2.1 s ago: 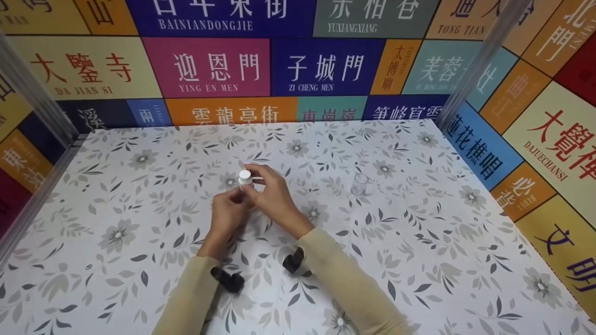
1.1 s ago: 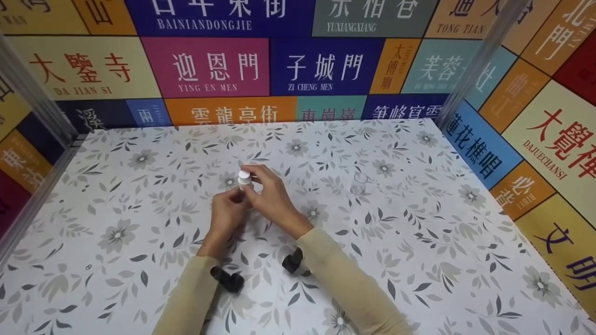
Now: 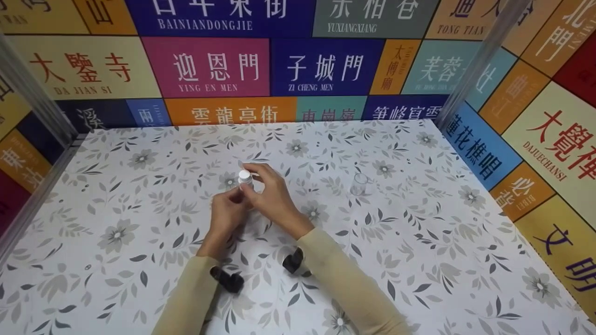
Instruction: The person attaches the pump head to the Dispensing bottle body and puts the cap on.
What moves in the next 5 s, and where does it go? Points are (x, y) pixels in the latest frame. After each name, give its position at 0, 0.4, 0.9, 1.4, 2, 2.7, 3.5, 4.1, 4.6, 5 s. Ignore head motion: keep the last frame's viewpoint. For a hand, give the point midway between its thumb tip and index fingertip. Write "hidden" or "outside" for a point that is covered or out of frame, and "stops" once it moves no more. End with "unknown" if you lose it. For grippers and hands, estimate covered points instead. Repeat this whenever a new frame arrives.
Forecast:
right hand: (248, 171) (248, 172) (249, 172) (248, 171) (249, 171) (249, 172) (249, 172) (249, 173) (263, 169) (285, 165)

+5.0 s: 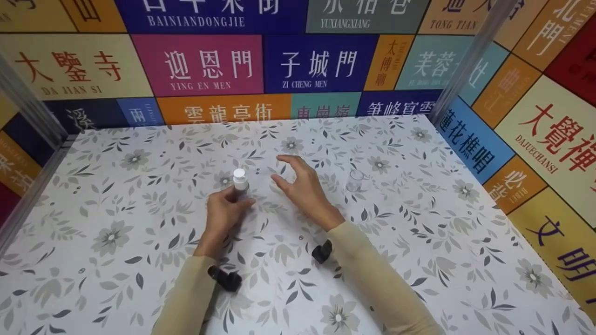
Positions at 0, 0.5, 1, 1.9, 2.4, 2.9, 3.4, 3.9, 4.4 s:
right hand: (281, 163) (310, 159) (338, 161) (359, 166) (362, 169) (361, 175) (360, 176) (358, 174) (358, 166)

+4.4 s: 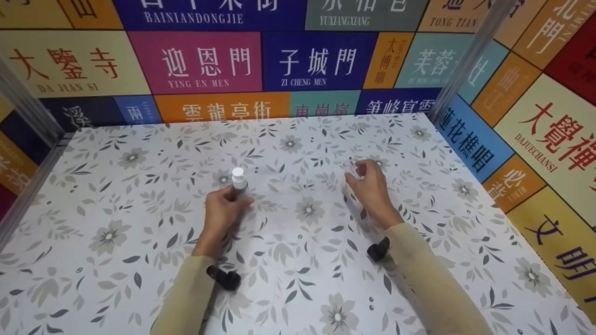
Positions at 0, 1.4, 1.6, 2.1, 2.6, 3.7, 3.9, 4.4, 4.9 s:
clear plastic cap: (352, 171) (340, 158) (337, 157) (322, 158) (307, 159) (276, 162) (269, 162) (257, 168) (248, 164)
right hand: (357, 165) (344, 153) (340, 154) (324, 154) (312, 155) (285, 157) (280, 158) (266, 161) (257, 156)

